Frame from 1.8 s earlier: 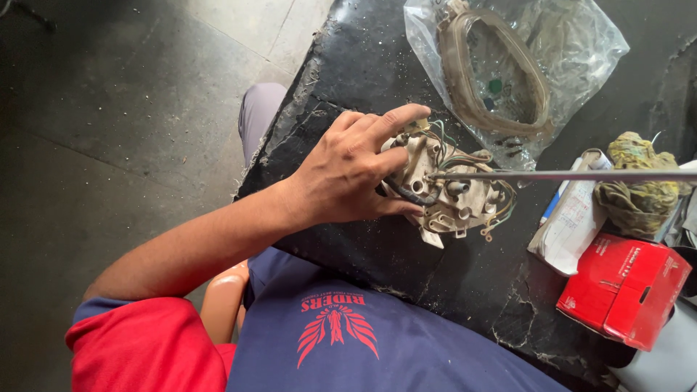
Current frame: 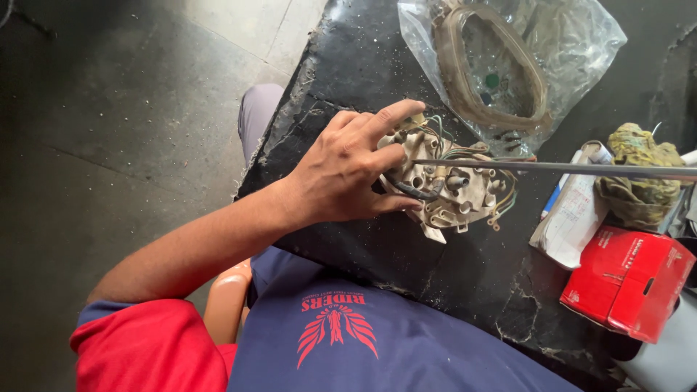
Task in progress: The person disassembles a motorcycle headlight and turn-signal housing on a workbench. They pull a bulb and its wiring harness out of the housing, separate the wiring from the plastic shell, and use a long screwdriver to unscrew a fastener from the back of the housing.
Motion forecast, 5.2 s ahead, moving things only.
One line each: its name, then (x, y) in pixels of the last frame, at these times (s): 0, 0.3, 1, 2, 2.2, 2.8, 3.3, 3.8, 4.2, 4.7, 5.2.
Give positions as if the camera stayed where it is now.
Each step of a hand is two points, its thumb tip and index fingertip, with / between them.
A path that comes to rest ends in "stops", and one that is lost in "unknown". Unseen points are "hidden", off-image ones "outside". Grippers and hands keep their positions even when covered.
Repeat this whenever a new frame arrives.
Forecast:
long orange-handled screwdriver: hidden hidden (612, 192) (607, 214) (608, 213) outside stops
wiring harness with bulbs: (441, 172) (441, 172) (475, 155) (494, 146) (484, 135) (588, 135) (590, 222) (574, 242) (564, 229) (557, 264) (551, 215)
beige plastic housing: (446, 188) (450, 191) (463, 189) (482, 213) stops
left hand: (414, 210)/(405, 156) (416, 211)/(395, 167) (418, 169)/(436, 160) (452, 158)/(455, 151) (447, 127)/(462, 125) (556, 133)/(549, 130) (560, 220)/(564, 215) (565, 250)/(609, 235) (578, 240)/(585, 242) (621, 239)/(644, 233) (566, 170)/(599, 139)

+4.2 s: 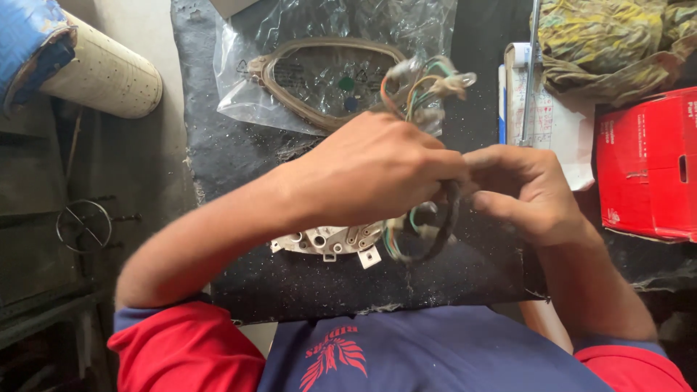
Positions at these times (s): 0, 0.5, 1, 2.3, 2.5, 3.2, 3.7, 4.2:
wiring harness with bulbs: (438, 180) (505, 199) (493, 143) (495, 105) (479, 108) (450, 107) (430, 88) (423, 83)
clear lens cover with brown rim: (338, 83) (338, 83) (338, 83) (347, 83) (343, 63) (333, 83) (328, 64) (319, 58)
left hand: (444, 186)/(460, 181) (551, 131)/(567, 109) (388, 133)/(389, 90) (368, 135)/(370, 108) (369, 118)/(367, 96) (358, 112)/(360, 75) (355, 108)/(356, 74) (354, 109)/(357, 65)
right hand: (479, 201)/(459, 171) (511, 148)/(499, 129) (506, 145)/(485, 132) (475, 134)/(485, 113) (472, 130)/(486, 112) (461, 97)/(476, 90) (439, 103)/(438, 91) (554, 120)/(552, 113)

